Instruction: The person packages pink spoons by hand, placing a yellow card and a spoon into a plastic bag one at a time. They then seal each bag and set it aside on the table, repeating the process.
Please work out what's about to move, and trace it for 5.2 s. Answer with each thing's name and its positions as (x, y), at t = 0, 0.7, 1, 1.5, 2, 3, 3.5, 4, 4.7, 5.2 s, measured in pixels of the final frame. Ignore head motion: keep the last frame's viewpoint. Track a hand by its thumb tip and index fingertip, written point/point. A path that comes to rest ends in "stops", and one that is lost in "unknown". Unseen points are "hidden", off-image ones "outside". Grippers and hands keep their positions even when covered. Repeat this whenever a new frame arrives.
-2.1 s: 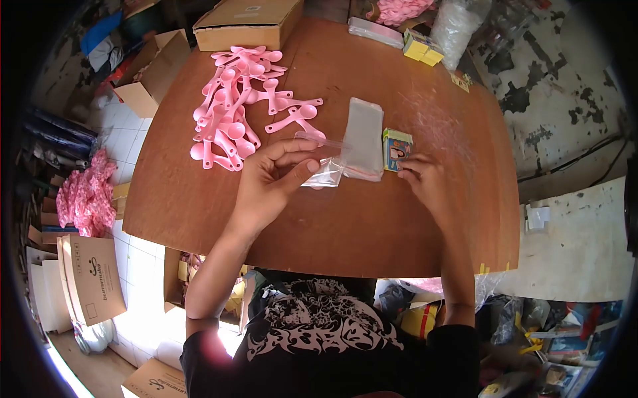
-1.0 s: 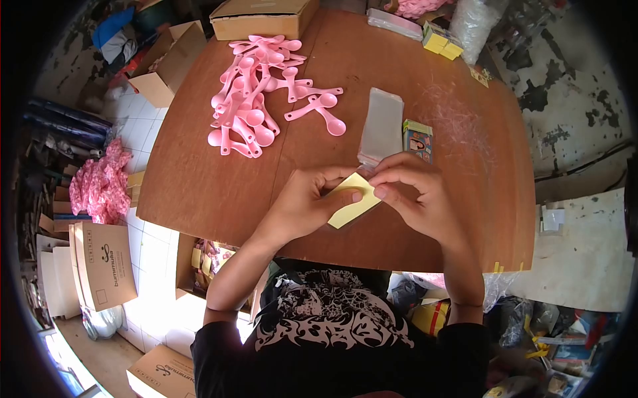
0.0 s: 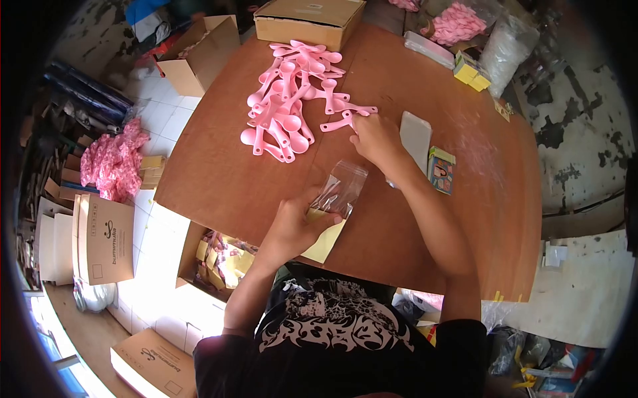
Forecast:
clear plastic bag: (335, 207) (358, 211) (363, 206) (397, 185) (372, 227) (404, 228) (409, 208) (382, 219) (375, 232) (374, 234)
yellow card: (324, 237) (345, 238) (355, 233) (385, 197) (362, 250) (393, 249) (386, 239) (380, 230) (373, 244) (373, 245)
pink plastic spoon: (351, 119) (410, 144) (385, 169) (402, 181) (376, 208) hidden hidden (376, 207) (367, 204) (368, 208)
left hand: (337, 214)/(334, 188) (360, 221)/(361, 191) (369, 217)/(368, 183) (374, 210)/(361, 162) (374, 199)/(381, 188) (386, 224)/(395, 205) (389, 202)/(389, 194) (380, 202)/(382, 184) (359, 191)/(368, 187) (353, 194)/(364, 199)
right hand: (357, 134)/(360, 127) (409, 146)/(433, 105) (388, 162)/(406, 126) (415, 169)/(415, 162) (395, 198)/(394, 189) (525, 195)/(522, 200) (414, 216)/(418, 191) (402, 202)/(398, 193) (401, 203)/(397, 199) (404, 210)/(398, 207)

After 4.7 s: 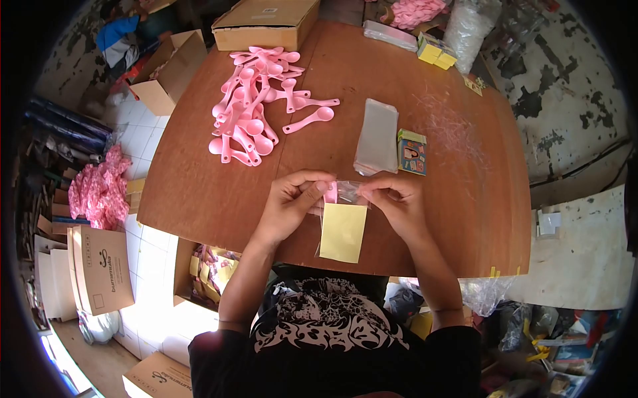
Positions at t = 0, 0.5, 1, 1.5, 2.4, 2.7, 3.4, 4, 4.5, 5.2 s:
clear plastic bag: (343, 221) (342, 223) (272, 280) hidden hidden hidden hidden hidden hidden hidden
yellow card: (343, 233) (342, 235) (270, 291) hidden hidden hidden hidden hidden hidden hidden
pink plastic spoon: (330, 194) (331, 197) (268, 270) hidden hidden hidden hidden hidden hidden hidden
clear plastic bag: hidden hidden (377, 135) (377, 138) (348, 216) (333, 206) (324, 193) (335, 215) (345, 210) (298, 208)
yellow card: (412, 154) (412, 154) (412, 154) (412, 153) (413, 151) (412, 152) (417, 149) (366, 178) (350, 206) (291, 232)
left hand: (321, 182)/(331, 177) (315, 185)/(326, 190) (267, 276)/(270, 261) (243, 282)/(246, 275) (337, 227)/(342, 219) (327, 202)/(330, 185) (321, 193)/(322, 175) (336, 208)/(343, 195) (348, 207)/(354, 188) (305, 206)/(303, 176)
right hand: (366, 188)/(361, 184) (370, 195)/(362, 192) (370, 189)/(372, 180) (384, 155)/(384, 154) (415, 167)/(415, 156) (416, 170)/(416, 161) (441, 156)/(444, 148) (400, 157)/(397, 155) (373, 183)/(372, 177) (323, 184)/(312, 178)

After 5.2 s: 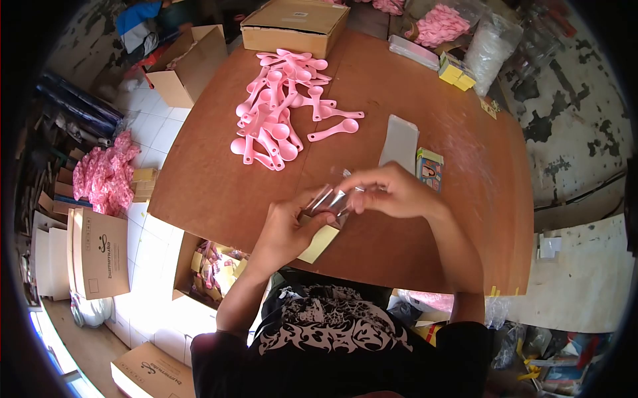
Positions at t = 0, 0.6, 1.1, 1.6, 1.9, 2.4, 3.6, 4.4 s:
clear plastic bag: (327, 219) (313, 209) (348, 210) (351, 208) (357, 194) (351, 201) (362, 252) (371, 227)
yellow card: (318, 242) (303, 240) (338, 237) (348, 232) (349, 230) (351, 226) (355, 272) (362, 251)
pink plastic spoon: (333, 130) (359, 120) (368, 169) (357, 194) (363, 191) (344, 210) (358, 248) (361, 229)
left hand: (331, 217)/(331, 187) (312, 211)/(309, 187) (351, 213)/(346, 178) (357, 207)/(352, 174) (358, 212)/(343, 165) (349, 203)/(341, 166) (364, 224)/(370, 211) (360, 221)/(365, 192)
right hand: (352, 198)/(342, 190) (356, 128)/(355, 96) (372, 158)/(381, 119) (365, 179)/(358, 165) (385, 180)/(376, 170) (369, 194)/(362, 180) (385, 224)/(384, 211) (486, 172)/(483, 168)

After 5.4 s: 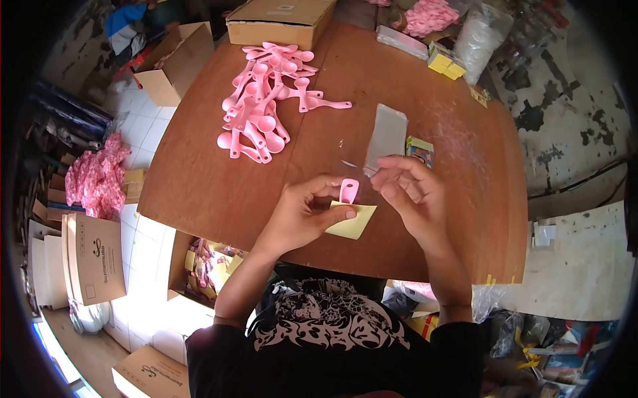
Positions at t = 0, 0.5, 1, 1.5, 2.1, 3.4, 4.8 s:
clear plastic bag: (352, 201) (353, 208) (352, 226) (351, 229) hidden hidden hidden
yellow card: (351, 220) (352, 229) (351, 240) (350, 241) hidden hidden hidden
pink plastic spoon: (348, 194) (349, 199) (348, 202) (348, 208) hidden hidden hidden
clear plastic bag: hidden hidden hidden (389, 145) (385, 144) (330, 203) (340, 224)
yellow card: (420, 153) (420, 153) (420, 153) (420, 153) hidden (422, 159) (374, 181)
left hand: (350, 211)/(350, 183) (340, 185)/(350, 176) (333, 189)/(344, 181) (327, 197)/(343, 192) (232, 275)/(231, 263) (328, 186)/(329, 170) (350, 210)/(357, 191)
right hand: (380, 183)/(378, 164) (373, 192)/(368, 183) (383, 195)/(375, 189) (384, 208)/(373, 202) (372, 131)/(373, 127) (425, 178)/(425, 166) (402, 167)/(402, 162)

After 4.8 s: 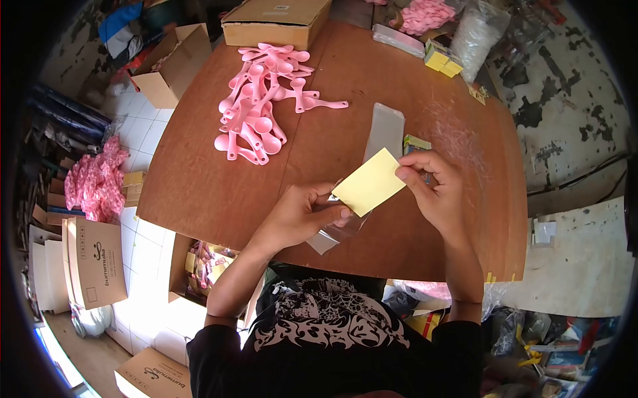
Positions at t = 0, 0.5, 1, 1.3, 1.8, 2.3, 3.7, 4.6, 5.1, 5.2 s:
clear plastic bag: (337, 225) (340, 221) (346, 211) (331, 201) (315, 197) (295, 186) (325, 196) (339, 168) (338, 229) (341, 231)
yellow card: (370, 182) (347, 216) (344, 215) (328, 204) (310, 200) (282, 215) (317, 224) (321, 241) (325, 252) (327, 254)
pink plastic spoon: (325, 103) (325, 103) (325, 103) (325, 103) (325, 103) (323, 103) (325, 178) (332, 168) (334, 228) (335, 227)
left hand: (347, 211)/(354, 191) (355, 203)/(360, 182) (356, 189)/(362, 180) (337, 180)/(344, 173) (330, 164)/(336, 154) (303, 196)/(299, 172) (332, 206)/(329, 176) (329, 190)/(309, 140) (337, 199)/(341, 180) (337, 205)/(344, 185)
right hand: (398, 167)/(399, 161) (369, 205)/(364, 195) (354, 217)/(350, 207) (345, 199)/(342, 194) (329, 198)/(318, 188) (333, 106)/(329, 95) (336, 160)/(340, 148) (357, 149)/(354, 135) (356, 191)/(356, 179) (361, 194)/(360, 184)

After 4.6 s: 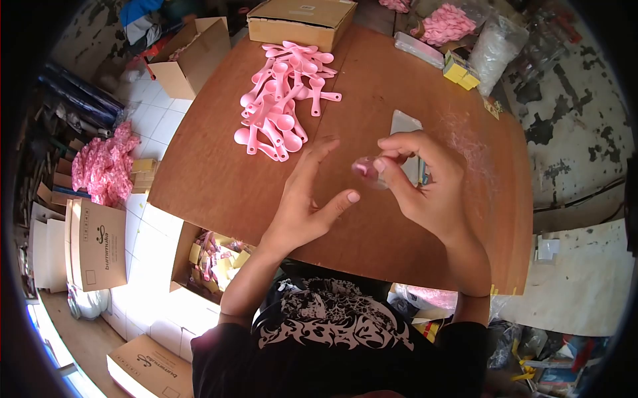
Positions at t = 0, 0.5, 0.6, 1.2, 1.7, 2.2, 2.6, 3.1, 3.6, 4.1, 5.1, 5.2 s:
clear plastic bag: (370, 170) (361, 228) (363, 231) (381, 220) (375, 197) (366, 199) (368, 228) (373, 232) (338, 238) (209, 269) hidden hidden
yellow card: (345, 239) (350, 249) (350, 251) (366, 247) (365, 216) (364, 225) (366, 241) (371, 244) (335, 250) (209, 279) hidden hidden
pink plastic spoon: (363, 169) (356, 227) (357, 227) (363, 227) (362, 201) (356, 197) (360, 204) (366, 207) (325, 216) hidden hidden hidden
left hand: (353, 191)/(337, 140) (360, 200)/(365, 182) (360, 206)/(367, 187) (361, 209)/(373, 189) (359, 188)/(360, 163) (350, 192)/(360, 177) (347, 192)/(360, 187) (355, 202)/(361, 200) (324, 236)/(325, 210) (203, 261)/(202, 250) (225, 256)/(222, 252) (228, 260)/(220, 251)
right hand: (386, 154)/(386, 140) (380, 194)/(383, 182) (384, 197)/(385, 187) (500, 176)/(497, 178) (405, 195)/(407, 171) (386, 196)/(381, 188) (399, 201)/(392, 198) (401, 210)/(397, 207) (372, 237)/(370, 218) (402, 333)/(397, 330) (408, 317)/(402, 310) (408, 317)/(402, 309)

